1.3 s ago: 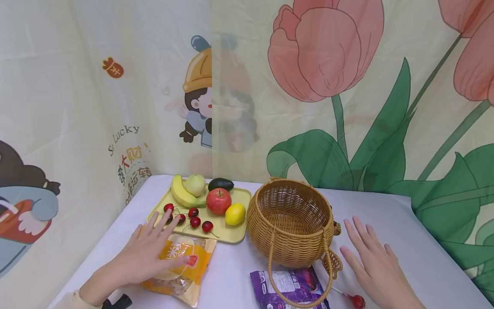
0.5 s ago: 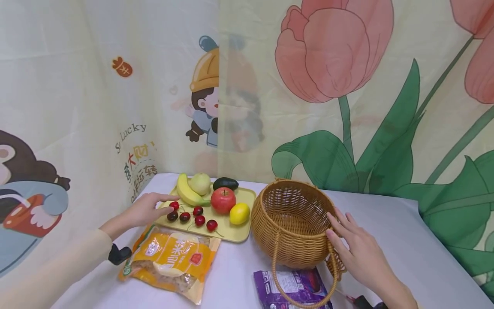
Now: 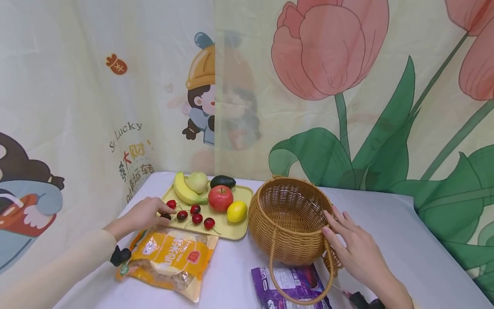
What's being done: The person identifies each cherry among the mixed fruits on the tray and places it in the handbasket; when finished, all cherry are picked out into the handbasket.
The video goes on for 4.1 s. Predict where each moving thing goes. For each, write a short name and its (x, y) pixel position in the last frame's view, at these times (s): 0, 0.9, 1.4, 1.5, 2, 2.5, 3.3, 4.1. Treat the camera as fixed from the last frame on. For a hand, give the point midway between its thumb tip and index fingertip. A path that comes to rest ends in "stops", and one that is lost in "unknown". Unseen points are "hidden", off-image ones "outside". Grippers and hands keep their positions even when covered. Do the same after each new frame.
dark red cherry: (166, 217) (168, 217) (170, 217) (170, 217) (177, 195) (227, 167) (300, 190) (309, 213)
left hand: (171, 220) (168, 220) (170, 220) (171, 219) (177, 196) (225, 169) (301, 192) (310, 214)

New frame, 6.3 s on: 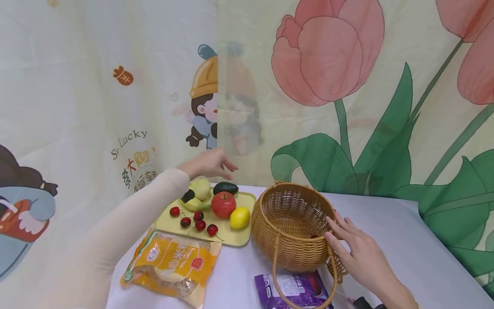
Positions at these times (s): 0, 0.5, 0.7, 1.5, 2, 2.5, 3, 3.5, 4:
bright red cherry: (174, 211) (174, 211) (174, 211) (176, 212) (174, 209) (171, 180) (222, 167) (271, 176) (299, 201)
left hand: (233, 176) (176, 203) (174, 210) (175, 215) (173, 212) (172, 183) (221, 168) (271, 179) (300, 203)

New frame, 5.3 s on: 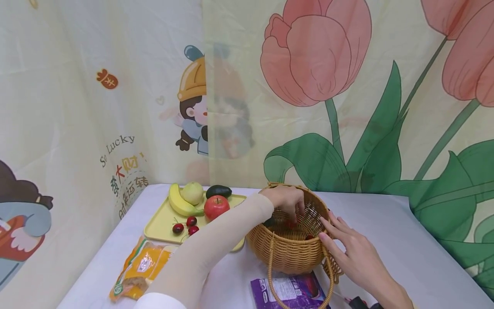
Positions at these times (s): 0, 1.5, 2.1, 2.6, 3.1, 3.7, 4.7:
bright red cherry: (291, 224) (280, 233) stops
left hand: (300, 220) (245, 173) (176, 218) (179, 231) stops

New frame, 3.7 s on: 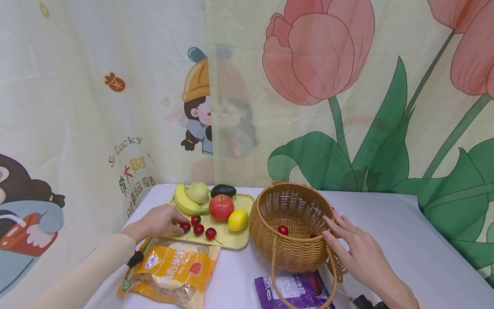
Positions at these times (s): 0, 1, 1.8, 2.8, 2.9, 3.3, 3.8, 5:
dark red cherry: (185, 227) (186, 227) (205, 189) (295, 192) (299, 194) (304, 208) (306, 218) (298, 233)
left hand: (186, 230) (186, 229) (204, 191) (295, 192) (299, 195) (305, 210) (306, 219) (309, 204)

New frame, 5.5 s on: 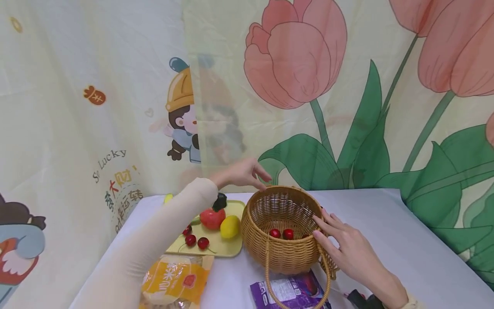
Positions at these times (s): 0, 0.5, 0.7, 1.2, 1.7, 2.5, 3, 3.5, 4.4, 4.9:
dark red cherry: (187, 230) (187, 230) (187, 230) (187, 230) (188, 230) (188, 230) (185, 226) (177, 208) (254, 188) (289, 201)
left hand: (267, 187) (198, 203) (186, 215) (185, 231) (188, 234) (188, 234) (185, 230) (177, 211) (255, 189) (290, 202)

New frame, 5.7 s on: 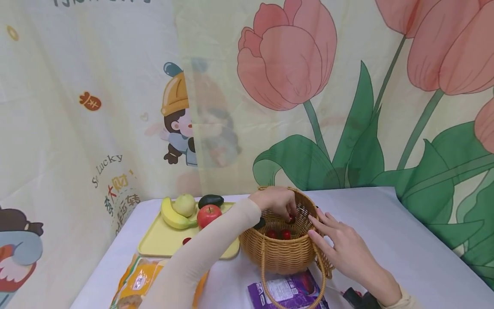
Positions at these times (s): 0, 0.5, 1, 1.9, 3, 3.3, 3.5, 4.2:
left hand: (293, 221) (294, 220) (295, 221) (267, 185) (185, 236) (188, 244) stops

